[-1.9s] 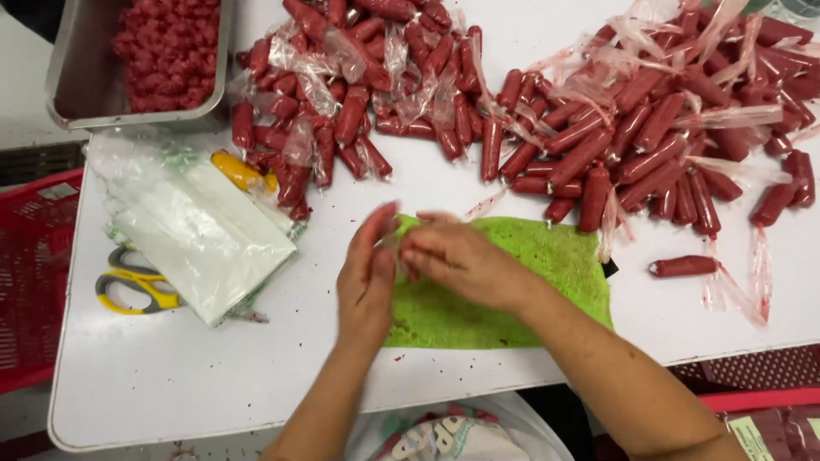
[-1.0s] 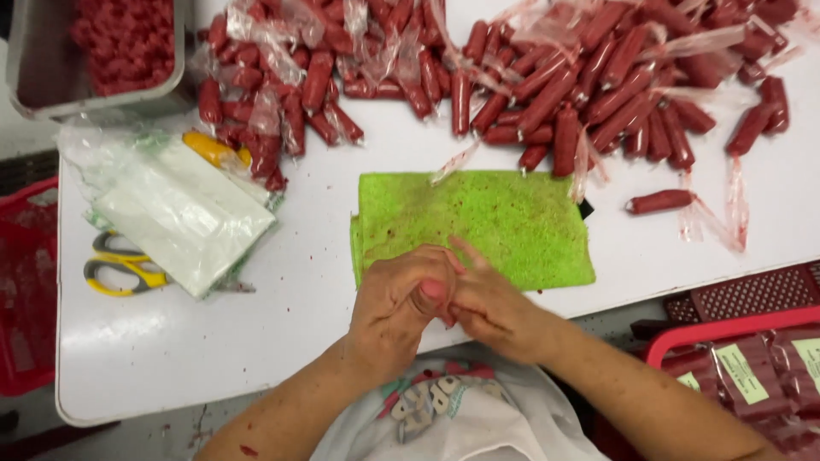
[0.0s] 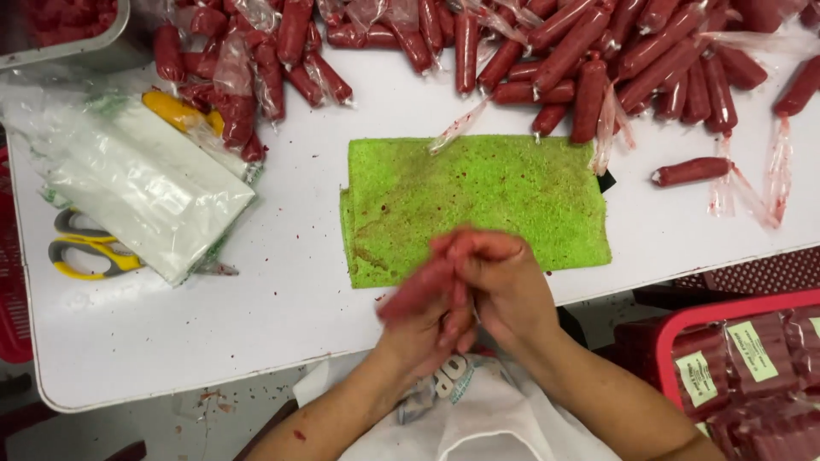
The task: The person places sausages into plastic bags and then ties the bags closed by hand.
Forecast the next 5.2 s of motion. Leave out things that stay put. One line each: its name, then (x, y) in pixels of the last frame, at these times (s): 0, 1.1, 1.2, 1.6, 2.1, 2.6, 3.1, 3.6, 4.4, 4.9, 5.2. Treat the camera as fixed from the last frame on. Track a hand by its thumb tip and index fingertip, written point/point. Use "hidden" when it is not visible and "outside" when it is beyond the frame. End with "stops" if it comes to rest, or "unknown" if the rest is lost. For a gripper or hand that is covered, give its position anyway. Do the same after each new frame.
red sausage in clear plastic sleeve: (416, 289) (462, 232) (486, 172) outside outside stops
red sausage in clear plastic sleeve: hidden hidden hidden hidden outside outside (467, 196) (455, 288) (123, 391) outside outside
left hand: (451, 264)/(463, 293) (476, 223)/(483, 224) (468, 228)/(472, 238) outside outside (368, 85)/(355, 70) (440, 237)/(421, 241) (456, 278)/(439, 279) (301, 362)/(322, 310) (229, 269)/(202, 277) (120, 184)/(143, 178)
right hand: (450, 262)/(449, 265) (464, 224)/(456, 213) (461, 234)/(452, 244) outside (486, 75)/(492, 60) (495, 55)/(488, 26) (513, 144)/(474, 141) (514, 263)/(498, 187) (320, 279)/(337, 274) outside (201, 217)/(200, 224)

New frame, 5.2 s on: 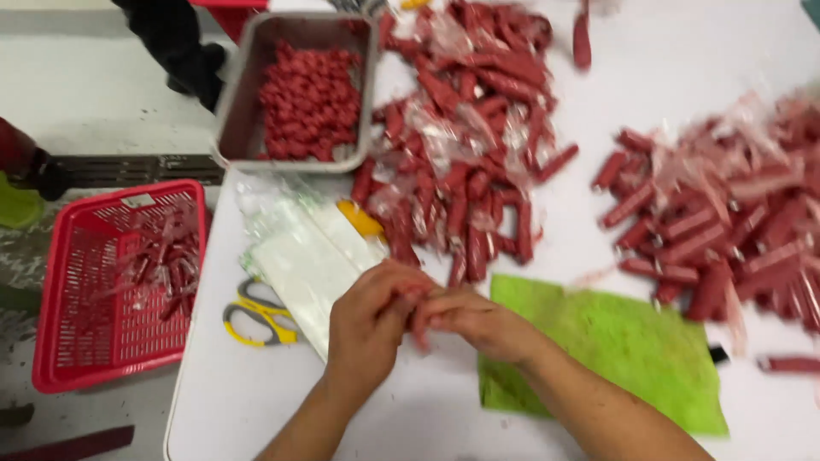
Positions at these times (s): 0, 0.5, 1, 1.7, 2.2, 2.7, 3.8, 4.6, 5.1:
red sausage in clear plastic sleeve: (415, 314) outside outside (732, 442) (692, 405) (699, 335) hidden hidden hidden
red sausage in clear plastic sleeve: (524, 230) (524, 230) (524, 230) (524, 230) (524, 230) (524, 230) (606, 311) (595, 353) (539, 390)
left hand: (406, 296)/(416, 293) (459, 420)/(472, 407) outside (596, 391)/(599, 387) (619, 399)/(579, 357) (592, 298)/(592, 284) (720, 316)/(726, 333) (643, 389)/(625, 367) (598, 424)/(585, 391)
right hand: (429, 327)/(423, 331) (589, 425)/(588, 423) outside (634, 397)/(627, 415) (588, 377)/(602, 363) (619, 327)/(608, 325) (641, 332)/(624, 327) (723, 423)/(747, 359) (634, 405)/(622, 417)

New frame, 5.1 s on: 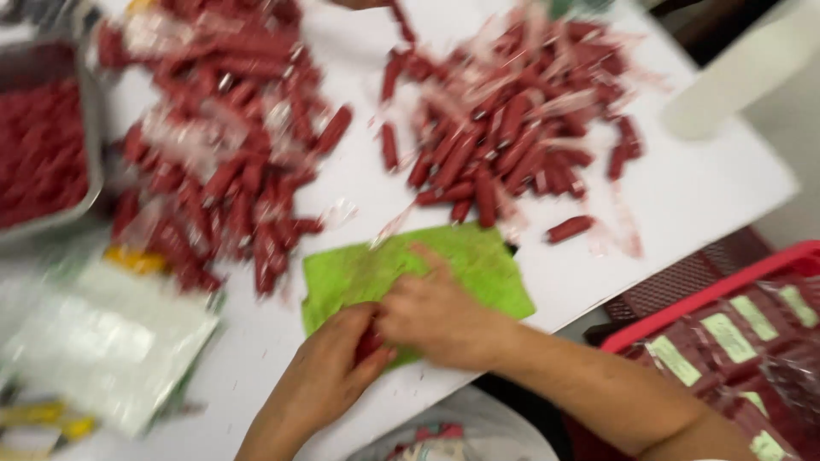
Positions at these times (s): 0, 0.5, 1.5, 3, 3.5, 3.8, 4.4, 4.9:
red sausage in clear plastic sleeve: (370, 341) (279, 373) (301, 359) (425, 316) (431, 296) (430, 315) (491, 126) (491, 126)
red sausage in clear plastic sleeve: (295, 181) (295, 181) (295, 181) (295, 181) (295, 181) (295, 181) (377, 188) (392, 321)
left hand: (391, 348)/(379, 325) (300, 410)/(276, 333) (270, 360)/(289, 359) (438, 329)/(420, 300) (421, 288)/(430, 283) (401, 263)/(396, 258) (382, 173)/(374, 152) (383, 300)/(400, 320)
right hand: (407, 318)/(400, 332) (271, 378)/(259, 368) (311, 340)/(315, 351) (434, 311)/(421, 317) (421, 300)/(434, 279) (413, 283)/(408, 293) (401, 238)/(395, 192) (405, 319)/(404, 337)

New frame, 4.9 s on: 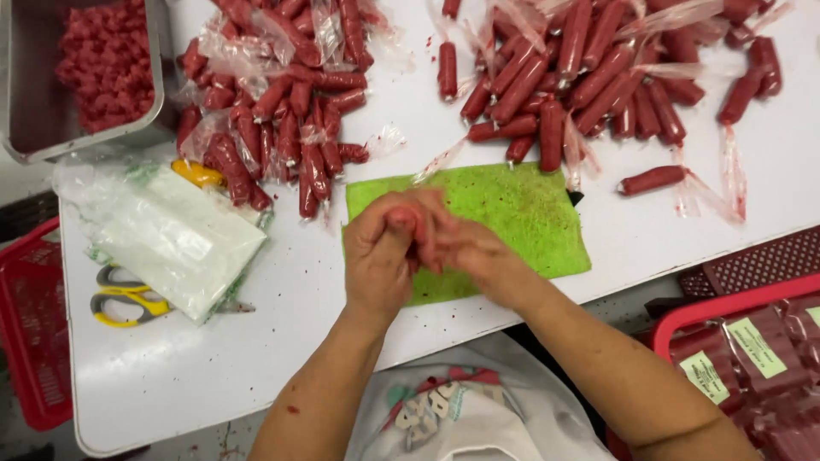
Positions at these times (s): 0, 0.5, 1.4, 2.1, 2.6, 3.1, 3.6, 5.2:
red sausage in clear plastic sleeve: (418, 243) (426, 285) (411, 225) (459, 228) (442, 278) (552, 219) (688, 146) (688, 146)
red sausage in clear plastic sleeve: (346, 100) (346, 100) (346, 100) (346, 100) (346, 100) (377, 165) (408, 232) (294, 298)
left hand: (402, 215)/(424, 242) (399, 348)/(424, 356) (447, 253)/(451, 273) (468, 264)/(427, 244) (423, 216)/(424, 229) (351, 133)/(355, 132) (385, 178)/(401, 174) (313, 318)/(296, 258)
right hand: (434, 245)/(432, 264) (414, 339)/(413, 331) (442, 233)/(437, 237) (447, 247)/(450, 231) (423, 246)/(425, 257) (454, 107)/(439, 63) (400, 214)/(393, 225) (245, 286)/(230, 277)

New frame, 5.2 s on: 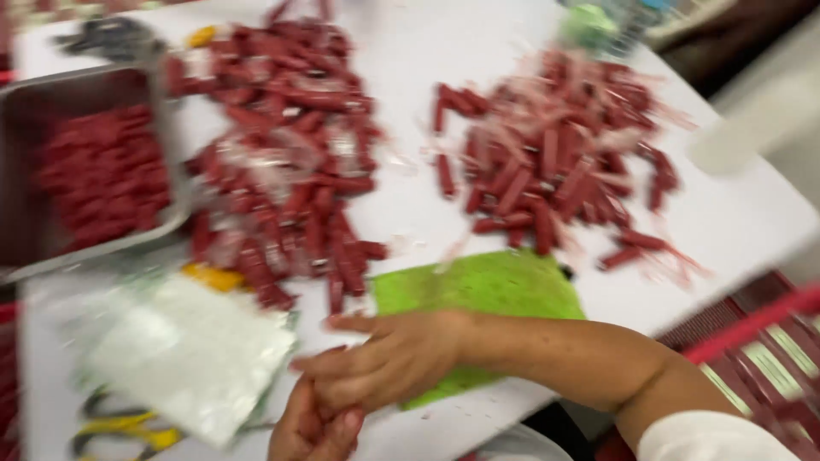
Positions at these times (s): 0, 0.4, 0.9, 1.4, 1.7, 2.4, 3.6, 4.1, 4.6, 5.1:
red sausage in clear plastic sleeve: (331, 407) (349, 397) (378, 382) (482, 345) (509, 437) (487, 338) (561, 219) (661, 198) stops
red sausage in clear plastic sleeve: hidden hidden hidden (355, 282) (355, 282) (355, 282) (350, 269) (454, 362) (508, 349) (481, 379)
right hand: (351, 401)/(328, 394) (90, 138)/(13, 139) (395, 392)/(376, 399) (503, 398)/(490, 394) (562, 407)/(558, 407) (511, 341)/(497, 346) (580, 235)/(571, 224) (454, 304)/(442, 331) (476, 352)/(467, 366) (500, 445)/(483, 441)

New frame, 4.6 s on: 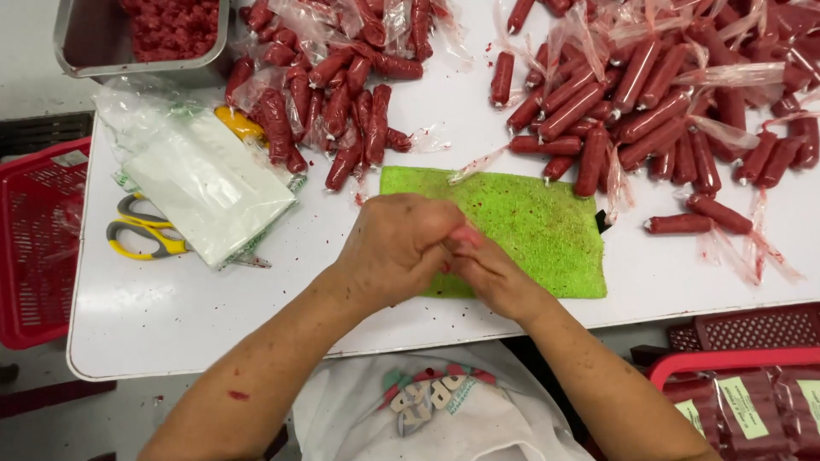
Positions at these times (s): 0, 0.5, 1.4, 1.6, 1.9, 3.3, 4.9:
red sausage in clear plastic sleeve: (459, 243) (445, 282) (471, 261) (471, 255) (479, 242) hidden hidden
red sausage in clear plastic sleeve: (377, 124) (377, 124) (377, 124) (377, 124) (377, 124) (450, 231) (255, 255)
left hand: (468, 230)/(455, 242) (421, 353)/(430, 368) (451, 250)/(447, 249) (480, 289)/(469, 246) (476, 264)/(449, 232) (469, 249)/(469, 227) (201, 251)/(213, 256)
right hand: (448, 255)/(437, 267) (446, 348)/(431, 339) (473, 262)/(465, 268) (474, 265)/(466, 271) (453, 247)/(468, 232) (507, 151)/(488, 139) outside

